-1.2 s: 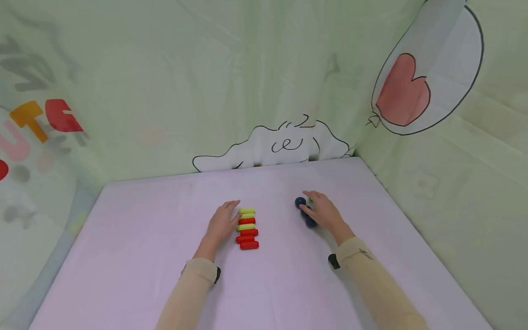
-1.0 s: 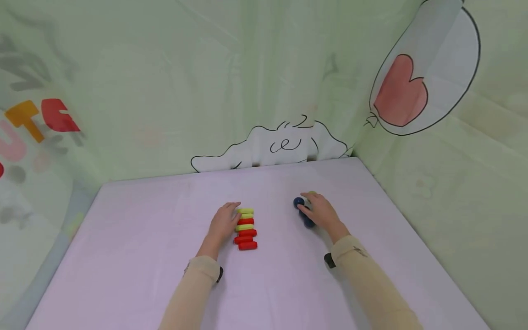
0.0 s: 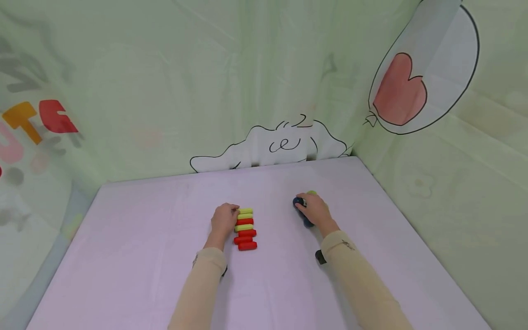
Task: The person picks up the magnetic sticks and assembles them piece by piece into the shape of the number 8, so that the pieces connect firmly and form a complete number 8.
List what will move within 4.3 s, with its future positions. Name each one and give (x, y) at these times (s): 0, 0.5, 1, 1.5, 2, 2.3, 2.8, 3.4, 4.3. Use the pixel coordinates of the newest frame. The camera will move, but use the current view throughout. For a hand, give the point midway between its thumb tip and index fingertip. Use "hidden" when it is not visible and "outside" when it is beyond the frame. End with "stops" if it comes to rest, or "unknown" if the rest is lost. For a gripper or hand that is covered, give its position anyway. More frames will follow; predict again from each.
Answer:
yellow magnetic stick: (245, 211) (245, 211) (244, 211) (247, 211) (257, 210) (260, 211) (264, 212) stops
blue magnetic ball: (298, 203) (298, 202) (296, 203) (290, 205) (284, 207) (280, 209) stops
left hand: (251, 209) (251, 211) (250, 210) (254, 209) (263, 208) (266, 209) (270, 210) stops
right hand: (308, 201) (308, 202) (306, 202) (301, 204) (295, 206) (291, 208) (288, 210) (288, 210) (292, 208)

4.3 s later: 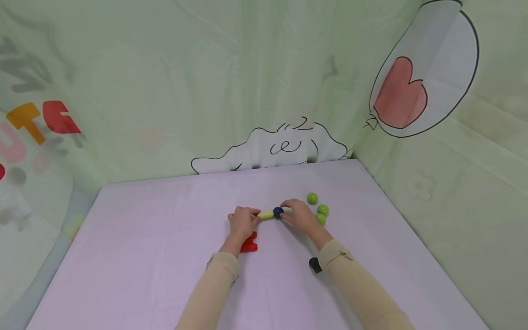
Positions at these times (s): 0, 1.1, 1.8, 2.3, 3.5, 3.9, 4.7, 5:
blue magnetic ball: (278, 213) (265, 205) (268, 207) (269, 208) (263, 210) stops
blue magnetic ball: hidden (302, 213) (301, 213) (299, 214) (289, 218) (287, 219) (278, 229) (272, 235)
right hand: (292, 210) (312, 213) (312, 213) (310, 213) (300, 218) (298, 219) (291, 228) (285, 234)

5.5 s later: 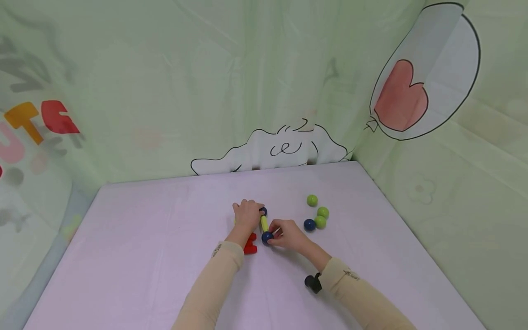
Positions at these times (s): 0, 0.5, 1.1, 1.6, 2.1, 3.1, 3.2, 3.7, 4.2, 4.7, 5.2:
red magnetic stick: (249, 250) (249, 250) (249, 250) (249, 250) (249, 250) (247, 251) (247, 250) (248, 255) (248, 259) (258, 253) (271, 238)
right hand: (280, 237) (277, 236) (276, 237) (274, 239) (273, 240) (261, 252) (261, 252) (261, 256) (261, 260) (270, 254) (284, 239)

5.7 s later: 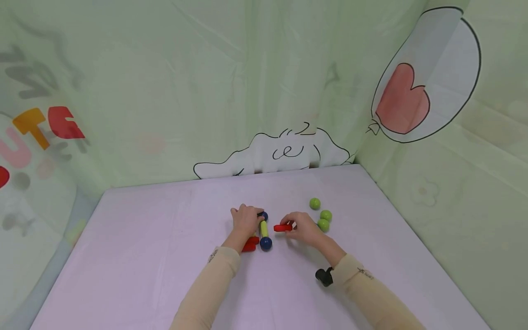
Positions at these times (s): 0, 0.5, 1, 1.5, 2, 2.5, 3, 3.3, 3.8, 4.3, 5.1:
red magnetic stick: (283, 228) (282, 219) (281, 214) (275, 215) stops
right hand: (295, 229) (294, 220) (293, 214) (288, 214) (290, 214) (292, 214) (293, 216) (295, 216) (309, 216) (317, 222) (319, 228)

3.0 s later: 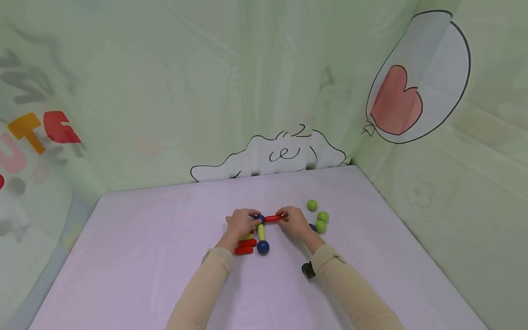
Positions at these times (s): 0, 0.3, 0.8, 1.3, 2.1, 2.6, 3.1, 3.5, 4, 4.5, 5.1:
blue magnetic ball: (313, 228) (313, 228) (313, 228) (313, 228) (309, 231) (302, 232) (296, 227) (292, 222) (287, 221) stops
right hand: (290, 218) (292, 218) (305, 218) (314, 223) (316, 230) (313, 232) (307, 227) (305, 221) (300, 219) stops

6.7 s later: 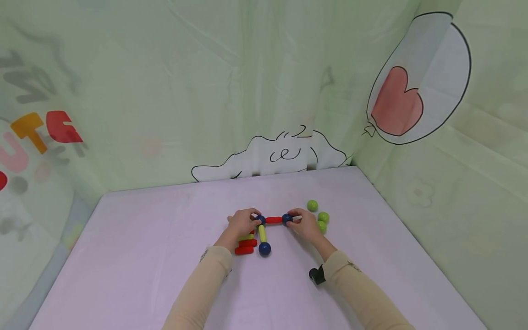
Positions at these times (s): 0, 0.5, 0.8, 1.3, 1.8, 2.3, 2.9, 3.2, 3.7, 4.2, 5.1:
yellow magnetic stick: hidden hidden hidden (246, 226) (243, 226) (241, 225) (259, 231) (268, 234) (279, 241) (281, 246) (281, 247)
left hand: (273, 218) (274, 219) (273, 219) (257, 222) (250, 226) (249, 225) (268, 231) (277, 235) (288, 241) (289, 245) (288, 246)
right hand: (300, 218) (294, 221) (288, 225) (283, 229) (287, 228) (297, 222) (302, 217) stops

